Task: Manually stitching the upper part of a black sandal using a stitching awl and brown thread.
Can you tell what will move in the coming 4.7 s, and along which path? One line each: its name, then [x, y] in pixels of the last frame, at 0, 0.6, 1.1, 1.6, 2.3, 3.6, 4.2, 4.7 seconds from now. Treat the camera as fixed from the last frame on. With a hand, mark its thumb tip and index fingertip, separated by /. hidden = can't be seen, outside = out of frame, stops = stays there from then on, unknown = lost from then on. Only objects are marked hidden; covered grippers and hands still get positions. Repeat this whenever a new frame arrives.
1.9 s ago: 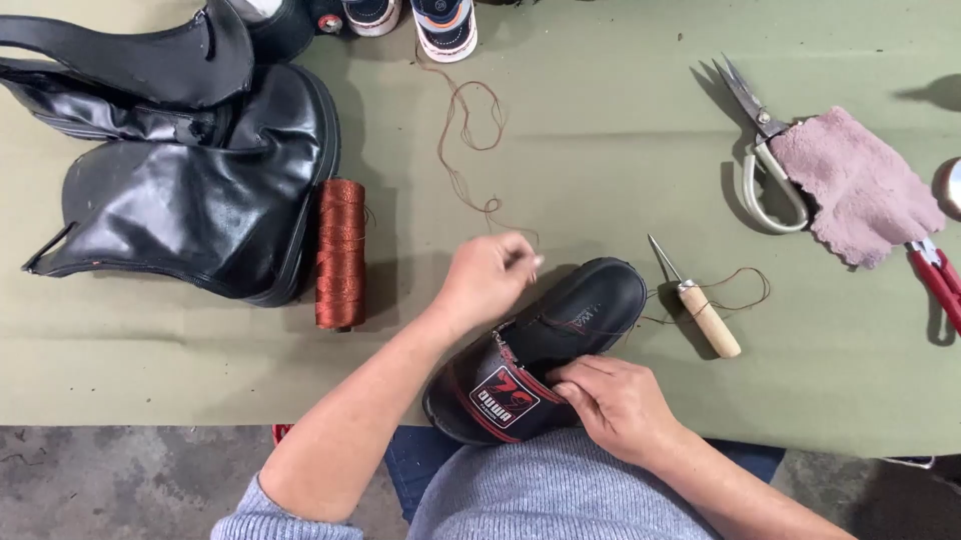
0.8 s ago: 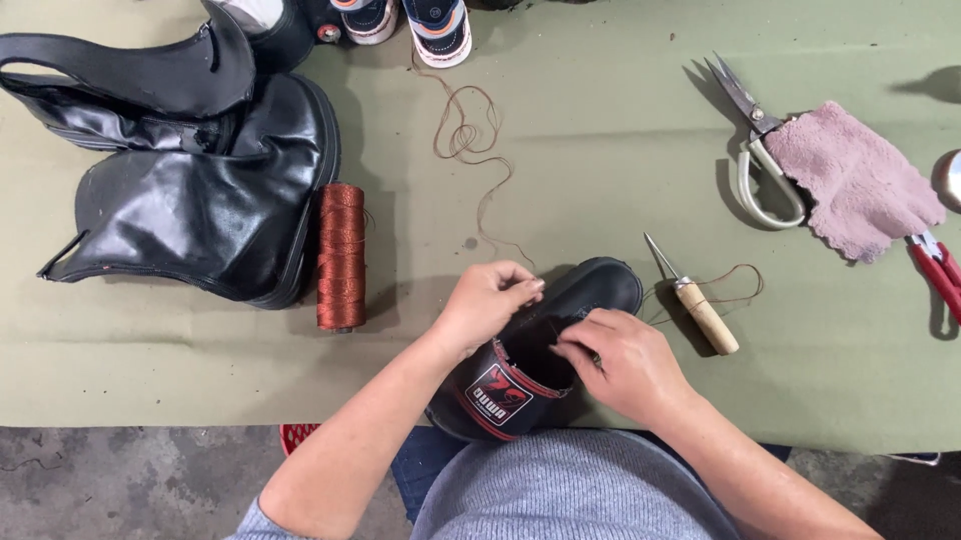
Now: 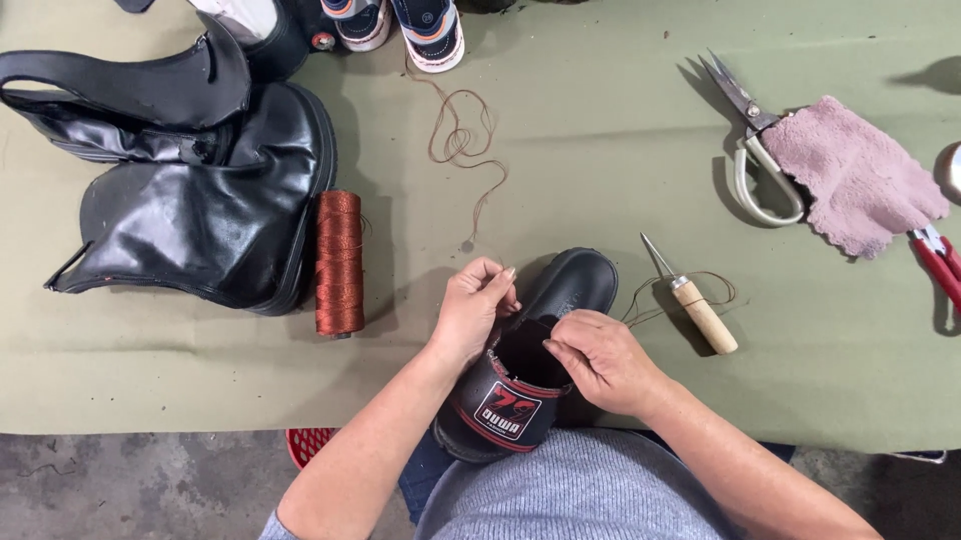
wooden-handled stitching awl: [692, 300] [692, 300] [703, 294] [602, 365] [599, 361] [598, 361] [594, 359] [580, 354]
long brown thread: [503, 276] [499, 288] [488, 292] [496, 289] stops
left hand: [512, 271]/[510, 283] [494, 282]/[492, 294] [492, 305]/[492, 300] [514, 322]/[523, 315] stops
right hand: [550, 341]/[559, 361] [921, 349]/[939, 340] [699, 312]/[705, 302] [609, 387]/[598, 344] [601, 389]/[606, 357] [606, 379]/[598, 343] [599, 377]/[590, 339] [587, 367]/[573, 334]

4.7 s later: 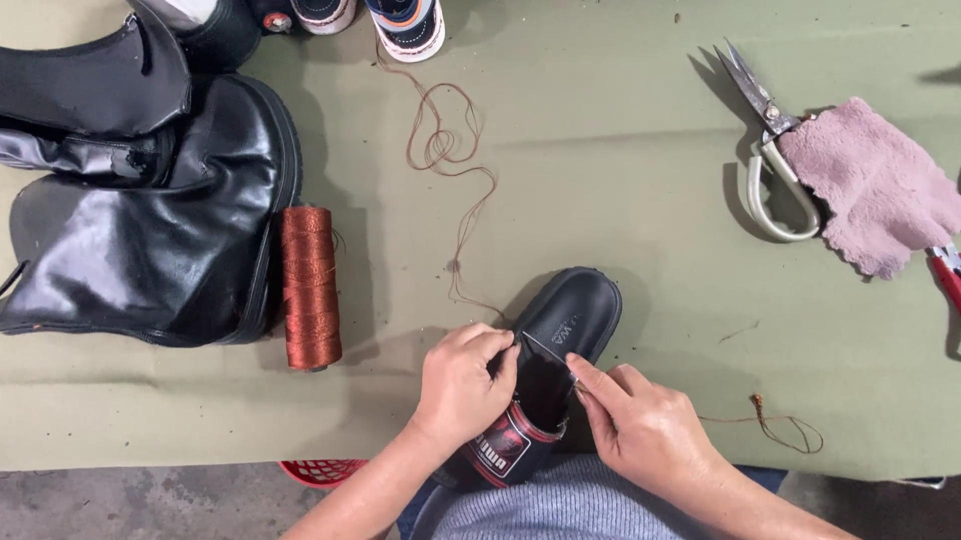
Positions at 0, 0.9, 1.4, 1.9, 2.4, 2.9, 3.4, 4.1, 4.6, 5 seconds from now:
black slide sandal with red-trimmed strap: [535, 378] [527, 381] [504, 402] [502, 399] [499, 406] stops
wooden-handled stitching awl: [581, 388] [588, 378] [556, 397] [556, 394] [555, 396] [559, 395] [559, 399] [569, 398] [572, 404] [573, 405]
long brown thread: [495, 310] [499, 315] [486, 326] [492, 311] [489, 331] [495, 320] [503, 313] [497, 328] [489, 329] [500, 334]
left hand: [511, 345]/[515, 343] [500, 318]/[466, 351] [481, 334]/[438, 369] [497, 311]/[488, 309] [483, 330]/[473, 368] [500, 323]/[487, 311] [511, 312]/[498, 311] [498, 328]/[503, 330] [480, 326]/[495, 330] [507, 344]/[514, 299]
right hand: [587, 395]/[573, 360] [597, 393]/[581, 353] [562, 411]/[548, 374] [562, 409]/[549, 370] [562, 413]/[549, 374] [564, 413]/[549, 372] [562, 417]/[551, 376] [580, 409]/[562, 371] [581, 403]/[559, 377] [581, 413]/[565, 376]

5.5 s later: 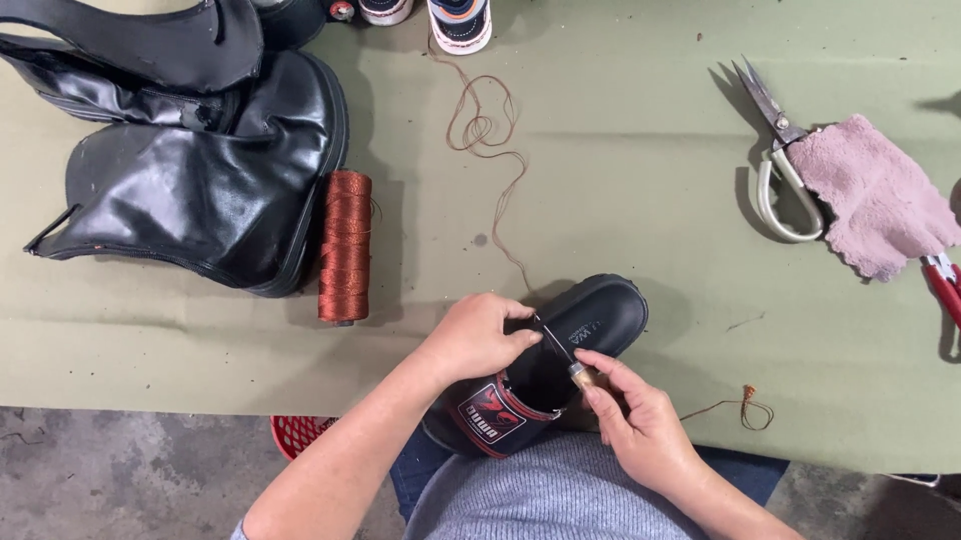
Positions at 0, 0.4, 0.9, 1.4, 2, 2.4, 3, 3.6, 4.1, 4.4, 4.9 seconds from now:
wooden-handled stitching awl: [583, 380] [580, 376] [588, 379] [587, 381] [590, 390] [597, 395] [600, 413] [617, 397] [613, 388] [602, 376] [688, 346]
long brown thread: [530, 291] [530, 291] [530, 291] [530, 291] [530, 291] [526, 301] [541, 334] [557, 321] [552, 321] [538, 326] [526, 326]
left hand: [537, 335]/[534, 313] [534, 332]/[528, 325] [532, 334]/[540, 303] [533, 332]/[533, 325] [533, 333]/[530, 321] [537, 336]/[532, 323] [528, 333]/[527, 322] [549, 345]/[548, 325] [544, 321]/[554, 327] [535, 324]/[534, 334] [519, 307]/[513, 321]
right hand: [591, 391]/[578, 355] [588, 394]/[577, 356] [600, 386]/[582, 355] [603, 383]/[578, 354] [599, 410]/[584, 368] [606, 401]/[586, 371] [606, 435]/[593, 399] [627, 417]/[608, 374] [624, 410]/[606, 367] [610, 396]/[594, 357] [698, 365]/[688, 320]

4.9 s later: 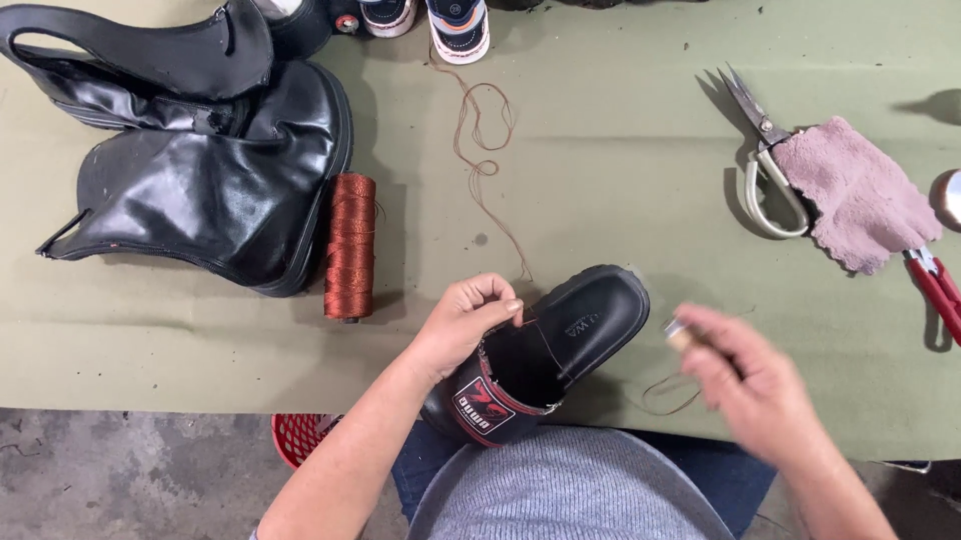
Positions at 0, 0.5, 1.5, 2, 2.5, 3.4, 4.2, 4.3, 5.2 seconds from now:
black slide sandal with red-trimmed strap: [535, 355] [520, 353] stops
wooden-handled stitching awl: [682, 336] [704, 296] stops
long brown thread: [526, 318] [516, 306] [522, 299] [541, 310] [548, 292] [520, 289] [474, 276] [487, 289] [517, 282]
left hand: [519, 302]/[512, 315] [509, 321]/[518, 308] [500, 303]/[523, 294] [521, 327]/[536, 312] [541, 289]/[523, 304] [511, 289]/[510, 290] [455, 222]/[430, 201] [481, 255]/[466, 247] [514, 276]/[516, 280]
right hand: [692, 355]/[681, 313] [602, 350]/[600, 325] [531, 343]/[541, 314] [563, 317]/[574, 334] [577, 328]/[575, 293] [609, 319]/[595, 296] [568, 344]/[560, 346] [622, 352]/[610, 357] [542, 330]/[540, 310]

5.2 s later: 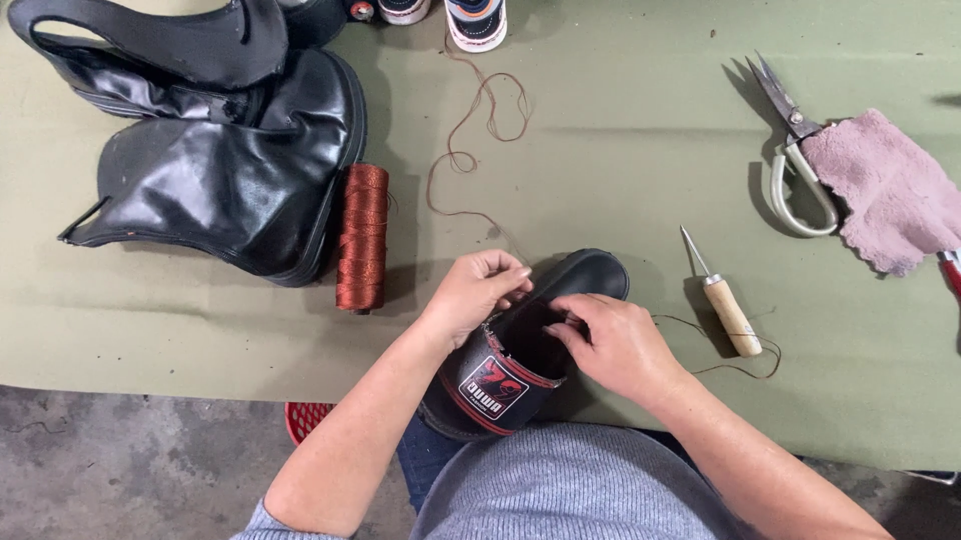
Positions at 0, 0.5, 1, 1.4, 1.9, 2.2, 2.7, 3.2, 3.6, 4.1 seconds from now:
long brown thread: [529, 279] [526, 288] [531, 276] [525, 286] [538, 282] [536, 282] [509, 299] [514, 260] [512, 262] [525, 298]
left hand: [526, 272]/[528, 276] [517, 299]/[512, 313] [528, 276]/[535, 281] [523, 298]/[505, 315] [536, 293]/[537, 282] [530, 293]/[519, 281] [510, 311]/[505, 316] [516, 244]/[512, 257] [513, 245]/[508, 259] [488, 255]/[490, 264]
right hand: [553, 328]/[551, 308] [557, 326]/[553, 320] [559, 325]/[554, 323] [555, 329]/[552, 324] [554, 333]/[549, 324] [553, 338]/[550, 324] [564, 341]/[558, 338] [550, 349]/[551, 368] [556, 332]/[556, 358] [816, 344]/[813, 348]

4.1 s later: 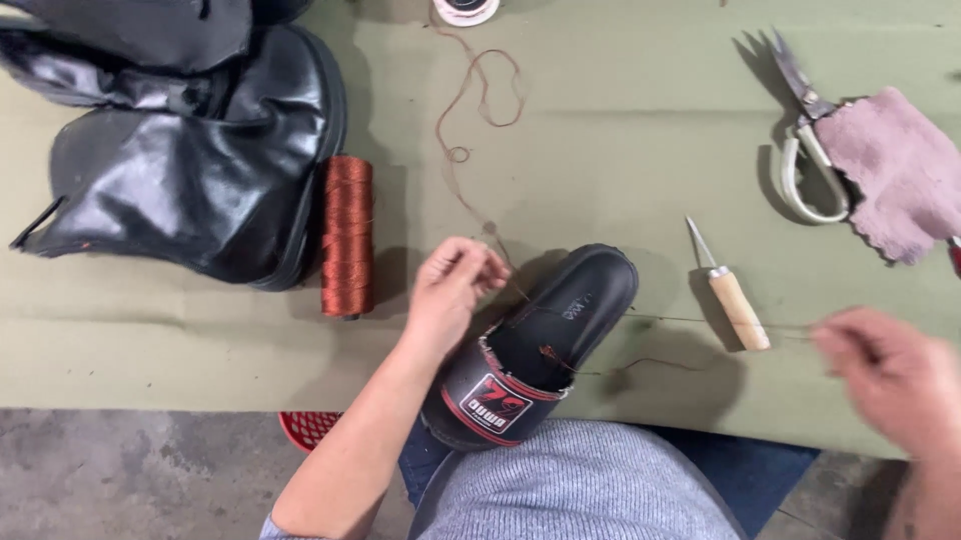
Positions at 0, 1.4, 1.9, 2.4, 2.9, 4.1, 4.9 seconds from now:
wooden-handled stitching awl: [728, 289] [613, 363] stops
long brown thread: [522, 294] [506, 270] stops
left hand: [483, 252]/[485, 262] [531, 315]/[528, 302] stops
right hand: [821, 333]/[818, 337] [617, 384]/[615, 353] [621, 376]/[616, 339] [617, 381]/[616, 344] [617, 377]/[610, 337] stops

